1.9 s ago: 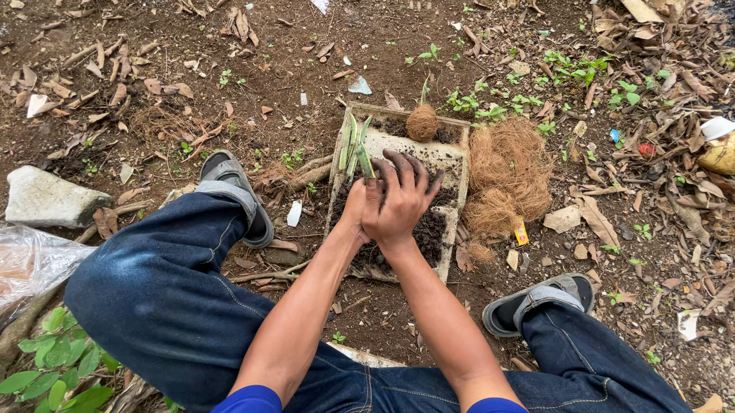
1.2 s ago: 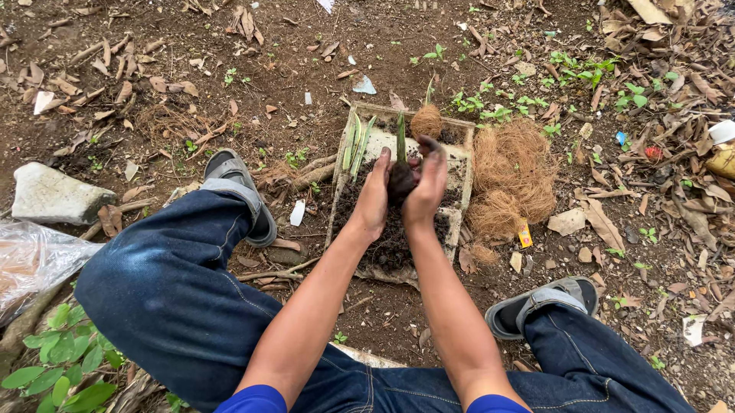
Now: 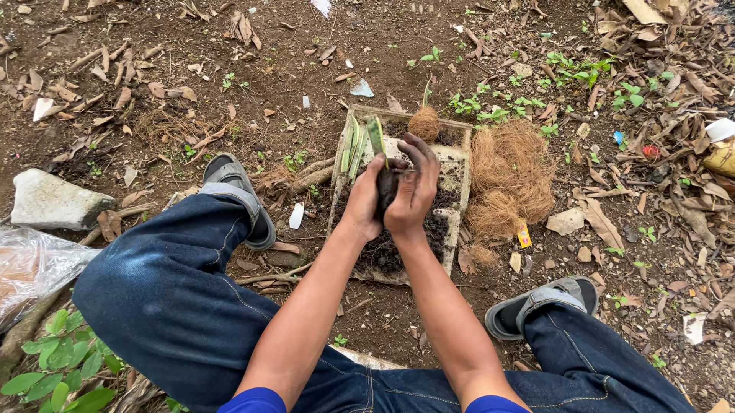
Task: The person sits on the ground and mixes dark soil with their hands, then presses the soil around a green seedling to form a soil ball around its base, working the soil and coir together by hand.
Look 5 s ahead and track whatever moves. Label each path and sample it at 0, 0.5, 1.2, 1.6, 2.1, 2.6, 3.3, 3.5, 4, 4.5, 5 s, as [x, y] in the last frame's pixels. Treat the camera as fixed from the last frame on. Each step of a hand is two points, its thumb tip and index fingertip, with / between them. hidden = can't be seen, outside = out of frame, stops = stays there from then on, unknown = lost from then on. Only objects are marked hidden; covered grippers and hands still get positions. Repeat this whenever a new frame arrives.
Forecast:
soil ball with green seedling: [386, 179] [392, 180] [410, 181] [399, 183] [398, 180] [405, 181] [389, 178] [395, 179] [395, 183] [395, 187] [407, 175]
left hand: [377, 160]/[397, 167] [394, 172]/[408, 176] [401, 173]/[411, 173] [387, 176]/[396, 168] [387, 173]/[392, 158] [391, 169]/[401, 170] [373, 161]/[389, 155] [381, 163]/[393, 157] [380, 169]/[396, 162] [378, 171]/[392, 167] [385, 159]/[406, 164]
right hand: [409, 170]/[402, 146] [415, 162]/[415, 150] [435, 160]/[410, 157] [431, 163]/[395, 156] [433, 160]/[395, 149] [443, 163]/[404, 149] [382, 162]/[380, 143] [392, 165]/[386, 139] [389, 179]/[390, 137] [390, 186]/[406, 133] [439, 153]/[424, 128]

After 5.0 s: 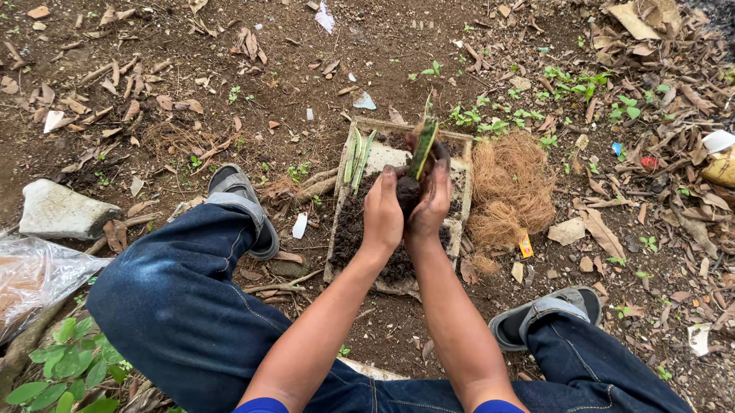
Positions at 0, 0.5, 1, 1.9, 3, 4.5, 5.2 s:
soil ball with green seedling: [410, 186] [398, 195] [398, 186] [404, 190] [395, 198] [395, 202] [408, 177]
left hand: [388, 170]/[408, 175] [403, 178]/[404, 165] [412, 184]/[402, 181] [410, 188]/[419, 194] [380, 190]/[375, 154] [383, 176]/[371, 144] [381, 164]/[392, 153]
right hand: [441, 164]/[426, 140] [440, 176]/[417, 149] [423, 164]/[409, 158] [434, 170]/[424, 160] [394, 184]/[404, 142] [400, 168]/[387, 150] [443, 157]/[422, 146]

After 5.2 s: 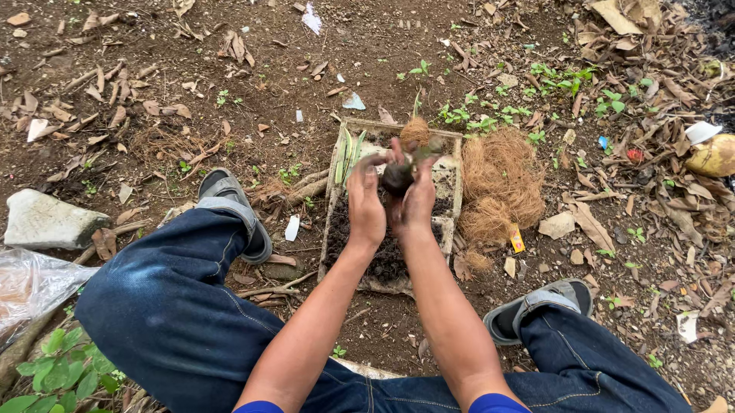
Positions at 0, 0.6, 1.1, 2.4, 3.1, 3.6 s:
soil ball with green seedling: [399, 177] [396, 192] [390, 197] [393, 195] [404, 184] [401, 186]
left hand: [371, 164]/[383, 153] [380, 175]/[388, 154] [371, 187]/[367, 145] [383, 179]/[394, 181] [387, 175]/[387, 156] [386, 172]/[403, 170]
right hand: [433, 155]/[412, 145] [408, 164]/[379, 154] [390, 176]/[389, 148] [404, 161]/[387, 139] [426, 155]/[400, 142] [431, 157]/[405, 149]

